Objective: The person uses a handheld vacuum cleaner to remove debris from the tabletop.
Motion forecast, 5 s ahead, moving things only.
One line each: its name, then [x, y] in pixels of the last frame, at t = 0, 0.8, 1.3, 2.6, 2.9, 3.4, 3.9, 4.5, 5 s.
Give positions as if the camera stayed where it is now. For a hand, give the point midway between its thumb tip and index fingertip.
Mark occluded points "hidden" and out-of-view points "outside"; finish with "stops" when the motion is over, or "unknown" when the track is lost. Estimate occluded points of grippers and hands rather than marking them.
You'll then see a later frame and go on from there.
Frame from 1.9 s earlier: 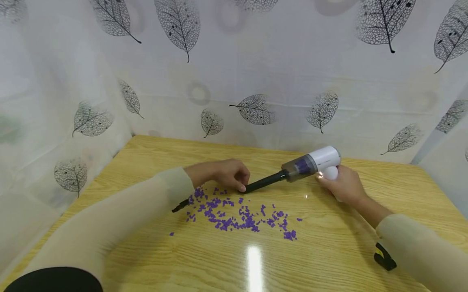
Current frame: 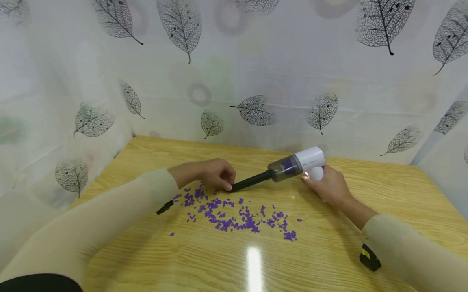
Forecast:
white handheld vacuum cleaner with black nozzle: [289, 166] [281, 166] [277, 165] [264, 161] [260, 161] [252, 162] [245, 163] [237, 163] [230, 167]
left hand: [229, 188] [223, 187] [218, 185] [207, 181] [202, 182] [195, 184] [188, 187] [179, 192] [173, 198]
right hand: [309, 177] [301, 174] [297, 173] [283, 169] [279, 168] [271, 169] [264, 170] [256, 169] [250, 171]

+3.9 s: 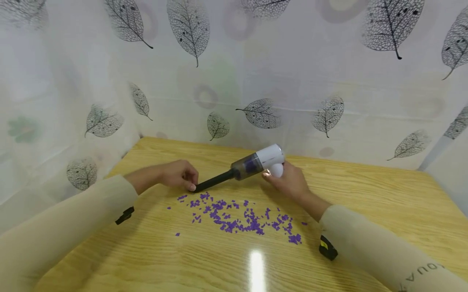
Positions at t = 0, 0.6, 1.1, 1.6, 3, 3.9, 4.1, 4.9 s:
white handheld vacuum cleaner with black nozzle: [250, 165] [242, 166] [236, 170] [232, 170] [246, 163] [255, 160] [257, 160] [259, 158]
left hand: [194, 189] [185, 193] [179, 200] [174, 201] [192, 191] [202, 187] [208, 185] [210, 182]
right hand: [269, 173] [261, 172] [255, 174] [251, 176] [265, 168] [274, 168] [276, 168] [278, 167]

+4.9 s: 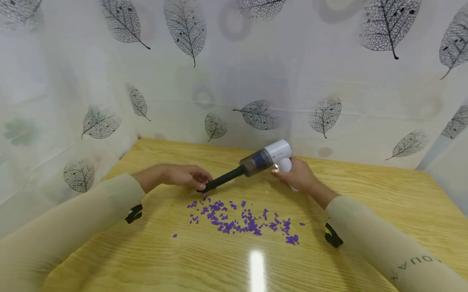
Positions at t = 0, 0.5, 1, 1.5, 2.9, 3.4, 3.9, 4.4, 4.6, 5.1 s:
white handheld vacuum cleaner with black nozzle: [258, 161] [263, 163] [263, 164] [265, 166] [274, 166] [277, 167] [280, 166] [287, 166] stops
left hand: [209, 188] [215, 189] [215, 190] [216, 197] [228, 197] [229, 199] [235, 197] [236, 194] [237, 195] [239, 199]
right hand: [277, 170] [282, 172] [283, 172] [284, 172] [292, 173] [295, 174] [298, 174] [303, 175] [305, 175] [308, 176]

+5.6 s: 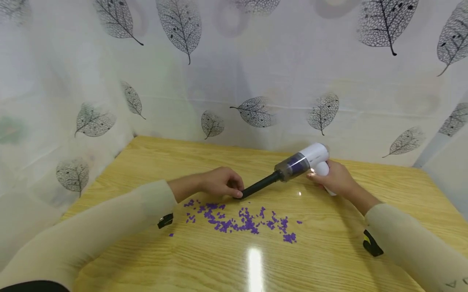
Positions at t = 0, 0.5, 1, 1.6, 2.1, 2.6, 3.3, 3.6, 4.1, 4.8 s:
white handheld vacuum cleaner with black nozzle: [295, 165] [303, 167] [313, 171] [323, 175] [332, 178] [342, 183] [361, 188] [366, 194] [369, 197] [365, 200]
left hand: [241, 196] [249, 197] [259, 201] [268, 205] [276, 209] [285, 215] [299, 219] [304, 223] [304, 229] [300, 231]
right hand: [313, 174] [322, 177] [332, 180] [341, 185] [351, 189] [361, 194] [380, 202] [388, 208] [390, 212] [386, 214]

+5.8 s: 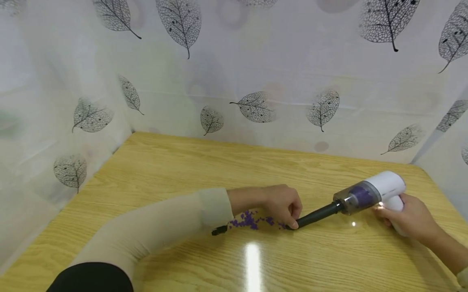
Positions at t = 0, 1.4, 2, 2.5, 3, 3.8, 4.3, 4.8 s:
white handheld vacuum cleaner with black nozzle: [359, 196] [342, 187] [332, 184] [326, 185] [321, 185] [315, 183] [318, 179] [319, 173]
left hand: [293, 227] [279, 215] [270, 215] [265, 216] [261, 218] [255, 216] [257, 208] [258, 199]
right hand: [380, 212] [363, 201] [352, 197] [346, 194] [341, 194] [335, 191] [338, 190] [338, 185]

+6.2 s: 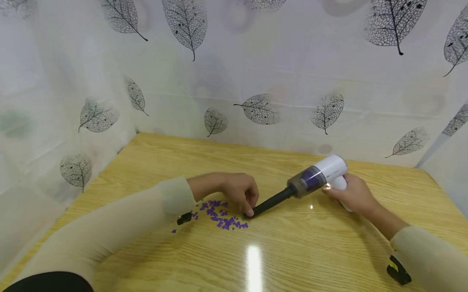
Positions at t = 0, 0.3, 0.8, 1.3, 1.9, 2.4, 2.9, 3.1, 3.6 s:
white handheld vacuum cleaner with black nozzle: [309, 180] [307, 182] [302, 183] [300, 178] [293, 173] [289, 173] [287, 174] stops
left hand: [250, 214] [248, 218] [245, 219] [241, 209] [234, 199] [231, 200] [229, 204] [229, 205] [229, 210]
right hand: [328, 189] [326, 189] [321, 190] [319, 186] [313, 183] [309, 182] [307, 183] stops

